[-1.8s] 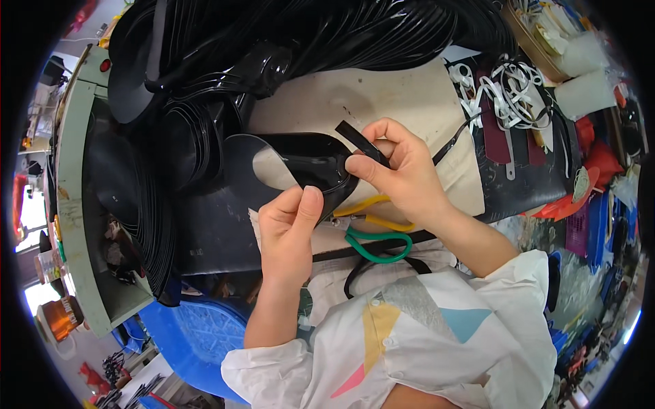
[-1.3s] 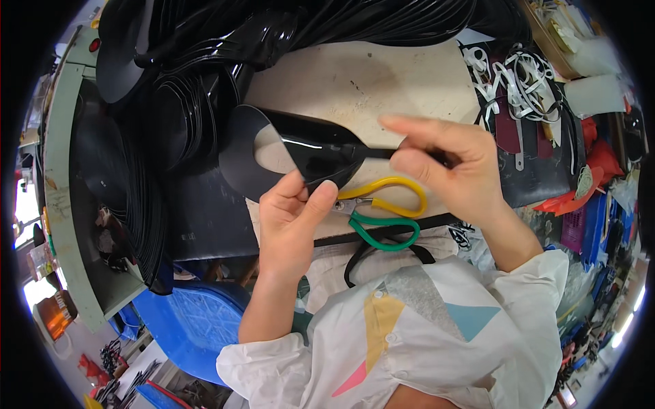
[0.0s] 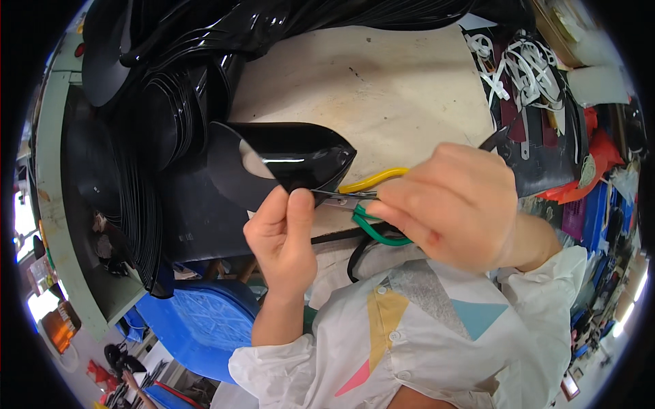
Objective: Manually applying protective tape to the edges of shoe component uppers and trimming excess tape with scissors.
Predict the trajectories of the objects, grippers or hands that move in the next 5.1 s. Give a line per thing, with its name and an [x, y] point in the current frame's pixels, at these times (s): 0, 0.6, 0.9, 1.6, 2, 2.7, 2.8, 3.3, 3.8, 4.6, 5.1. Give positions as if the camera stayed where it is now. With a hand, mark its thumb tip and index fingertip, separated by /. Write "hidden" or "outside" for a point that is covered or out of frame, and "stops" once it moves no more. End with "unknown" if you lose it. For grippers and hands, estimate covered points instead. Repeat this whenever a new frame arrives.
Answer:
scissors with yellow and green handles: [363, 202] [363, 202] [363, 202] [363, 198] [399, 218] [388, 213] [395, 204] [368, 199] [376, 201] stops
glossy black shoe upper: [287, 162] [247, 203] [181, 267] [217, 247] [211, 252] [185, 259] [169, 268] [88, 179] [90, 153] stops
long black tape strip: [358, 195] [363, 175] [380, 142] [368, 134] [364, 146] [359, 135] [344, 145] [344, 145] [369, 133] [383, 128] [383, 128]
nested stack of black shoe uppers: outside outside outside outside outside outside outside outside outside hidden [258, 54]
left hand: [302, 186]/[311, 216] [272, 236]/[277, 203] [269, 249]/[253, 219] [266, 226]/[252, 214] [255, 239]/[246, 194] [284, 221]/[268, 201] [292, 240]/[275, 215] [129, 186]/[126, 197] [157, 192]/[128, 160] unknown
right hand: [385, 209]/[399, 196] [335, 212]/[342, 199] [316, 244]/[326, 233] [400, 221]/[392, 203] [401, 278]/[412, 208] [371, 267]/[408, 217] [376, 255]/[413, 212] [409, 198]/[403, 165] [411, 116]/[409, 90] unknown

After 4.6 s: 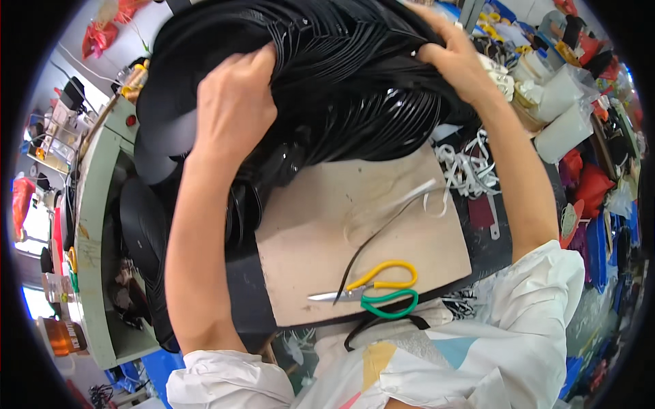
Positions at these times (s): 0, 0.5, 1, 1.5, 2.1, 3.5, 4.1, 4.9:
glossy black shoe upper: hidden hidden hidden [211, 57] [186, 88] [292, 264] [281, 270] [273, 281]
long black tape strip: [374, 235] [374, 235] [374, 235] [374, 235] [374, 235] [354, 265] [345, 258] [337, 269]
nested stack of black shoe uppers: [302, 56] [295, 209] [276, 18] [298, 29] [273, 51] stops
left hand: [270, 77]/[267, 64] [290, 299]/[288, 277] [262, 56]/[245, 27] [269, 39]/[255, 56] [174, 102]/[187, 99] [320, 287]/[324, 286] [294, 283]/[299, 301] [271, 312]/[282, 301]
right hand: [423, 55]/[401, 11] [448, 180]/[402, 132] [427, 6]/outside [391, 14]/outside [227, 66]/[237, 68] [330, 279]/[343, 275] [334, 271]/[341, 241] [317, 286]/[323, 278]

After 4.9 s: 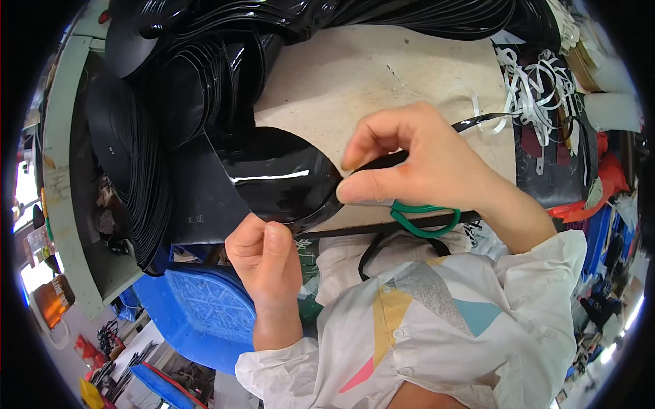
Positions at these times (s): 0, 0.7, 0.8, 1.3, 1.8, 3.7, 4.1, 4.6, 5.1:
scissors with yellow and green handles: [399, 209] [399, 209] [399, 209] [413, 209] [397, 213] [396, 200] stops
glossy black shoe upper: [274, 176] [237, 190] [241, 185] [241, 183] [247, 179] [110, 125] stops
long black tape strip: [389, 161] [391, 150] [388, 137] [385, 129] [391, 125] [425, 122] [408, 116] [457, 50] [412, 115]
left hand: [268, 227]/[286, 208] [284, 218]/[267, 203] [290, 211]/[275, 200] [262, 211]/[254, 172] [275, 207]/[265, 171] unknown
right hand: [347, 186]/[354, 173] [488, 45]/[482, 35] [507, 81]/[507, 74] [420, 237]/[432, 195] [384, 259]/[418, 213] [440, 110]/[426, 112] [424, 107]/[408, 106] [477, 46]/[489, 34] [396, 150]/[407, 111]

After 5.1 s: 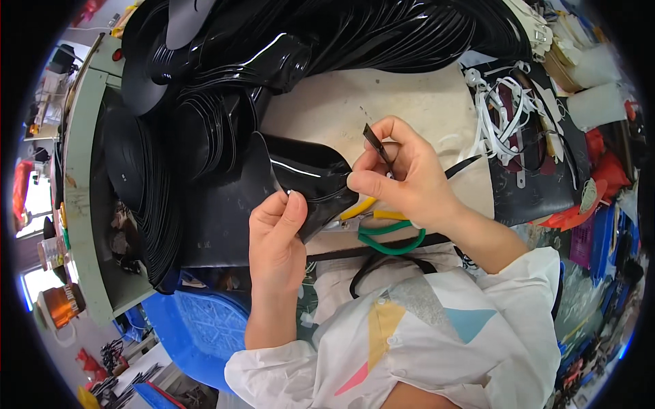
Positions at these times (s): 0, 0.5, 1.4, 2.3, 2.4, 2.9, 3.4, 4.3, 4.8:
scissors with yellow and green handles: [370, 220] [370, 220] [370, 220] [370, 220] [370, 220] [364, 224] [368, 235] [364, 220] [370, 222]
glossy black shoe upper: [300, 179] [317, 178] [296, 186] [265, 216] [256, 217] [236, 203] [240, 202] [86, 165] [121, 154]
long black tape strip: [381, 149] [414, 191] [361, 227] [361, 225] [357, 203] [360, 153] [347, 144] [349, 156] [336, 188]
left hand: [295, 195]/[310, 188] [342, 213]/[354, 185] [306, 213]/[299, 249] [290, 250]/[280, 228] [292, 246]/[279, 228] [261, 217]/[252, 200] [258, 224]/[251, 195] [135, 182]/[126, 184] [281, 221]/[276, 180]
right hand: [353, 183]/[363, 150] [377, 204]/[380, 198] [384, 225]/[393, 216] [328, 235]/[331, 226] [351, 198]/[349, 188] [398, 235]/[394, 219] [368, 285]/[380, 233] [383, 226]/[381, 207] [362, 195]/[343, 187]

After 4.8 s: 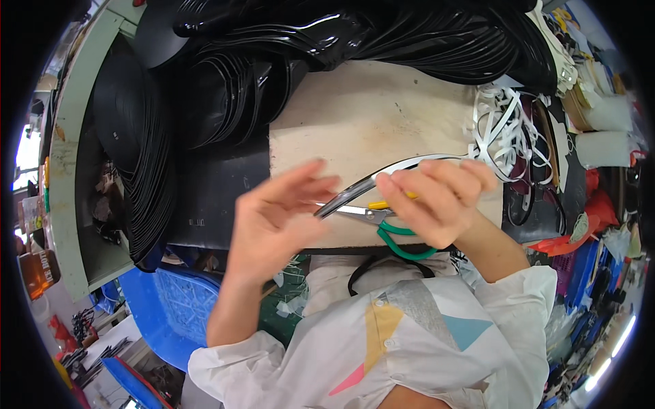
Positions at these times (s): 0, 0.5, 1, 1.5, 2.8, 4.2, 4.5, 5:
glossy black shoe upper: hidden hidden outside outside outside [299, 150] [316, 152] [340, 150]
long black tape strip: [374, 180] [379, 213] [418, 155] [417, 112] [463, 150] [412, 130] [426, 130] [440, 184]
tangle of white tape backing: [505, 131] [505, 131] [511, 133] [538, 130] [547, 134] stops
left hand: [313, 208]/[309, 160] [365, 221]/[368, 208] [282, 203]/[286, 186] [117, 207]/[111, 172] [431, 156]/[428, 117] [334, 181]/[348, 168] [347, 201]/[357, 189] [384, 205]/[400, 178]
right hand: [400, 192]/[389, 181] [408, 218]/[407, 204] [587, 132]/[586, 127] [561, 133]/[566, 120] [493, 172]/[507, 140] [398, 158]/[412, 132] [417, 155]/[428, 135] [418, 190]/[425, 189]

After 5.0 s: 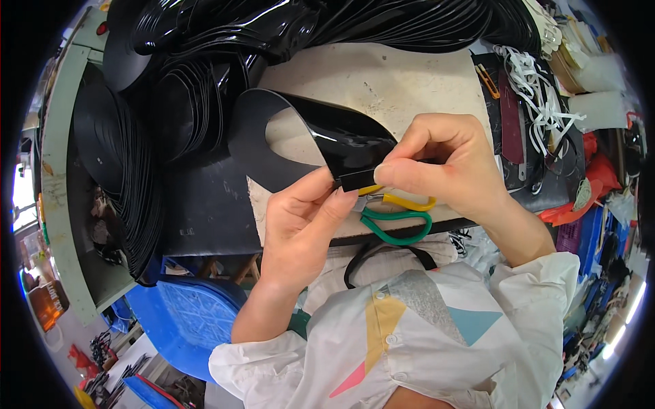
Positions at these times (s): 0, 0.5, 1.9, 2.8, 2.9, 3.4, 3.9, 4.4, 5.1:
scissors with yellow and green handles: [375, 207] [375, 207] [375, 207] [409, 227] [409, 226] [418, 210] [373, 201] stops
glossy black shoe upper: [315, 141] [311, 143] [274, 179] [307, 165] [310, 164] [230, 217] [101, 148] [92, 132] [92, 132]
long black tape strip: [409, 164] [411, 166] [376, 163] [434, 115] [434, 113] [399, 115] [399, 115] [376, 127] [488, 110]
left hand: [351, 194]/[366, 163] [349, 178]/[347, 208] [315, 214]/[301, 191] [318, 203]/[303, 161] [313, 205]/[302, 161] [327, 233]/[307, 194] [131, 166]/[128, 167] [147, 166]/[122, 130] unknown
right hand: [385, 173]/[394, 172] [382, 170]/[392, 169] [366, 187]/[382, 169] [401, 278]/[427, 227] [398, 279]/[425, 226] [396, 244]/[431, 218] [380, 177]/[371, 151] [380, 134]/[380, 127] [441, 125]/[445, 117]

